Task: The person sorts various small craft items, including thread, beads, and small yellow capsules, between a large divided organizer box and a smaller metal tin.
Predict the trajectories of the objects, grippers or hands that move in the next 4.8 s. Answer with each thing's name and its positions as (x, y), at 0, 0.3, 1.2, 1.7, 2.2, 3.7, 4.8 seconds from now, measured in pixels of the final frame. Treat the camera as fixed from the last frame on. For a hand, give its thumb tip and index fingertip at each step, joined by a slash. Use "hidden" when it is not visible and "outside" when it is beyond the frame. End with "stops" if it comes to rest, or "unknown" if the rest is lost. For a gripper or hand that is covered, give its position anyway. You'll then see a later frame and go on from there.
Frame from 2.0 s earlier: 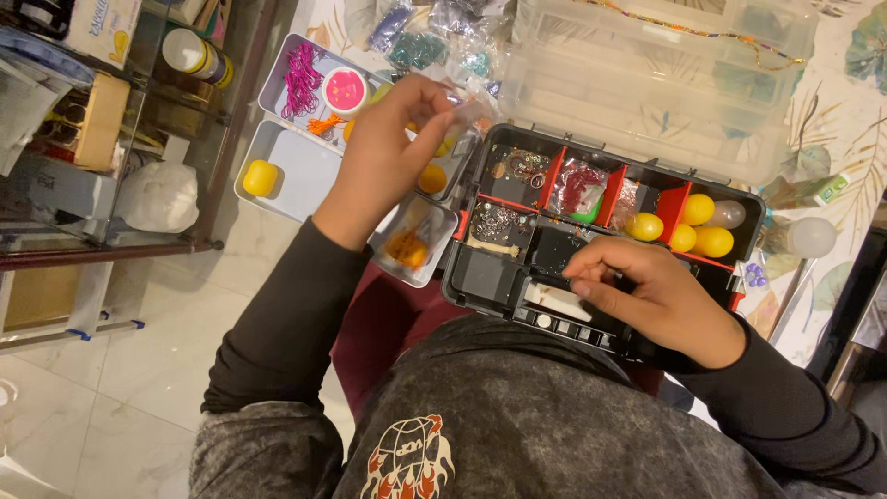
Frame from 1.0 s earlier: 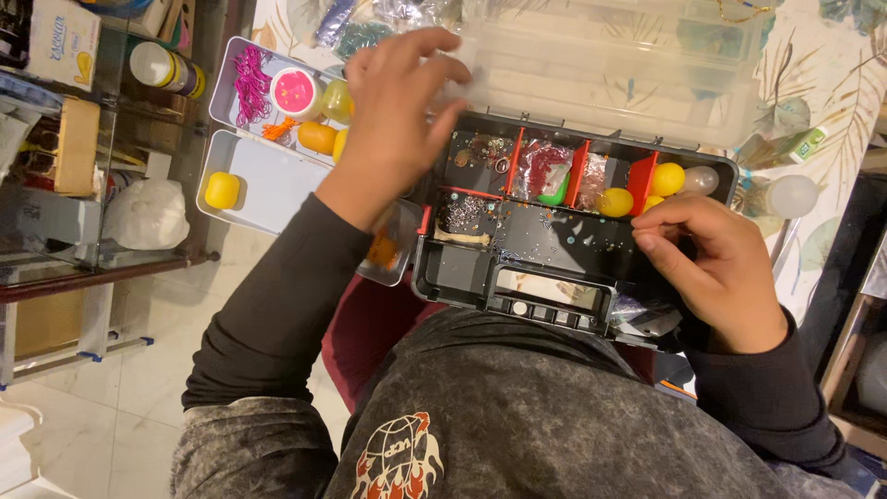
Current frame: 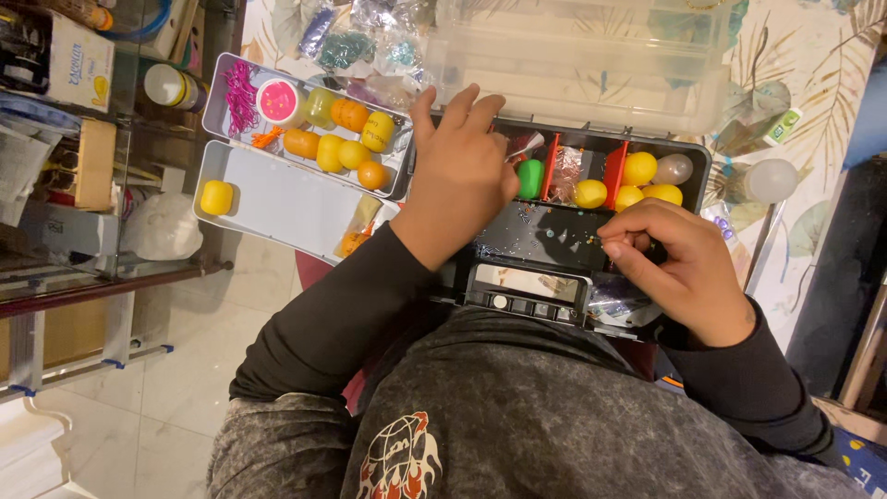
clear bag of dark red beads: (521, 148) (527, 154) (519, 179) (515, 167) (521, 170) (534, 190) (385, 54)
left hand: (499, 167)/(490, 162) (497, 163)/(491, 165) (480, 165)/(500, 156) (477, 154)/(495, 150) (488, 154)/(511, 152) (493, 176)/(514, 172) (355, 29)/(363, 47)
right hand: (610, 244)/(604, 239) (605, 244)/(601, 239) (541, 185)/(527, 171) (553, 181)/(550, 155) (550, 181)/(547, 168) (563, 192)/(567, 178) (543, 179)/(549, 164)

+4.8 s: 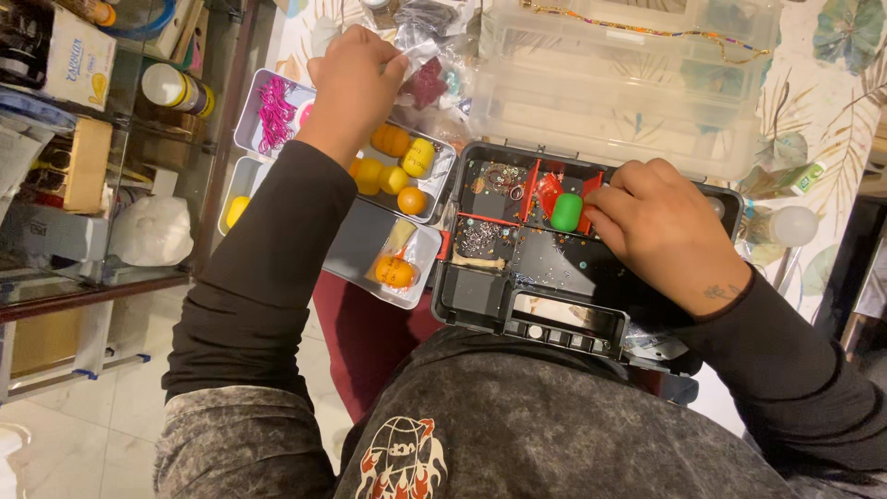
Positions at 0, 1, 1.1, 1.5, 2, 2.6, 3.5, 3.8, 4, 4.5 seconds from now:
green plastic capsule body: (567, 212) (547, 218) (552, 214) (592, 256) (609, 276) (602, 286) (616, 275) (611, 279) (608, 280) (655, 296)
green plastic capsule lid: (563, 223) (545, 219) (547, 214) (563, 237) (581, 258) (576, 272) (589, 256) (585, 261) (583, 264) (626, 271)
left hand: (398, 55)/(401, 72) (500, 197)/(507, 177) (508, 209)/(516, 185) (576, 269)/(583, 218) (606, 286)/(596, 244) (611, 305)/(586, 259) (634, 280)/(601, 265) (627, 281)/(588, 270) (617, 290)/(582, 272) (646, 319)/(661, 259)
right hand: (583, 215)/(589, 200) (567, 214)/(559, 211) (570, 220)/(561, 205) (576, 259)/(580, 223) (588, 264)/(601, 241) (576, 285)/(591, 262) (581, 273)/(595, 249) (578, 280)/(591, 257) (577, 288)/(593, 265) (608, 296)/(602, 293)

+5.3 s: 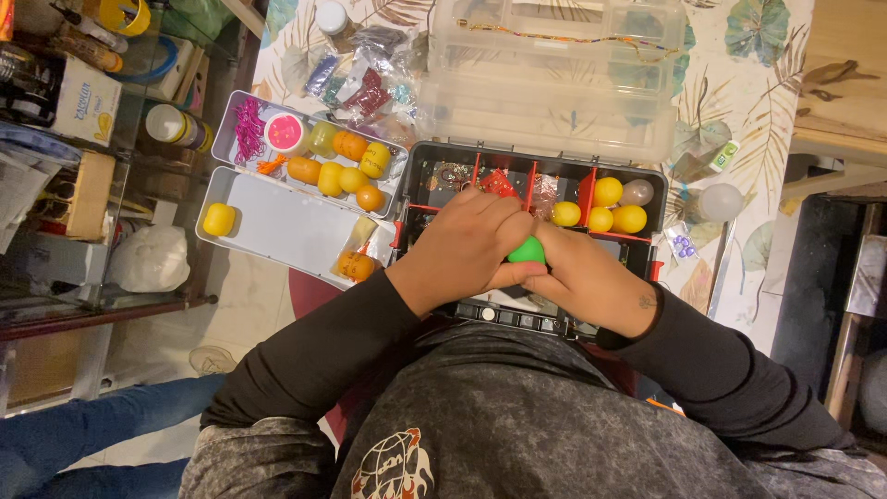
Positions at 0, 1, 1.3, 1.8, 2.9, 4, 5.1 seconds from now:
green plastic capsule body: (528, 252) (544, 241) (527, 252) (525, 261) (566, 259) (536, 262) (546, 219)
green plastic capsule lid: (521, 251) (539, 238) (521, 252) (517, 261) (500, 247) (504, 256) (497, 228)
left hand: (546, 275)/(522, 228) (491, 218)/(499, 181) (549, 278)/(516, 234) (546, 277)/(518, 242) (499, 255)/(515, 233) (502, 271)/(515, 239) (489, 235)/(493, 203)
right hand: (518, 271)/(518, 252) (521, 258)/(527, 229) (523, 265)/(533, 244) (515, 273)/(521, 258) (526, 272)/(534, 232) (518, 275)/(516, 221) (540, 232)/(587, 165)

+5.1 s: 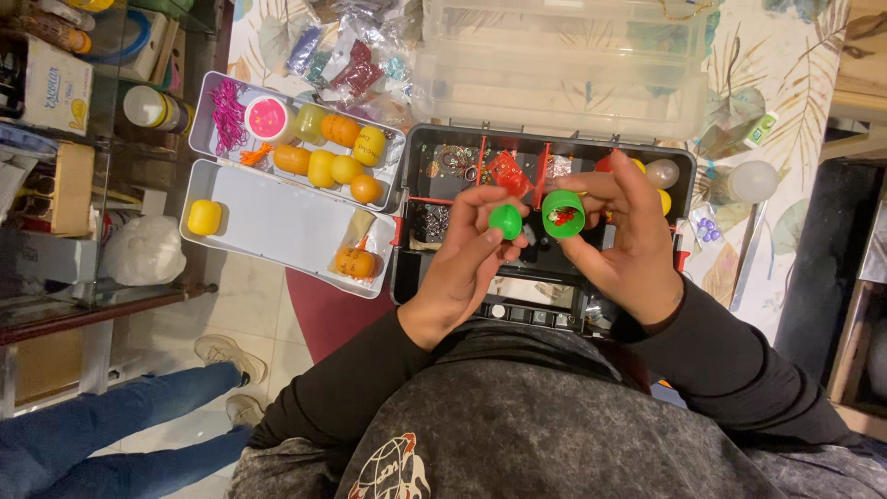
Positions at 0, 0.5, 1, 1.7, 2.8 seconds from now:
green plastic capsule body: (563, 213) (549, 228) (540, 260) (526, 242) (527, 247)
green plastic capsule lid: (506, 222) (509, 228) (487, 241) (488, 241) (494, 238)
left hand: (498, 231)/(501, 194) (499, 234)/(511, 204) (493, 245)/(504, 230) (537, 257)/(514, 227) (546, 260)/(522, 224)
right hand: (555, 226)/(611, 152) (539, 241)/(541, 200) (541, 269)/(520, 237) (531, 255)/(530, 219) (529, 260)/(532, 223)

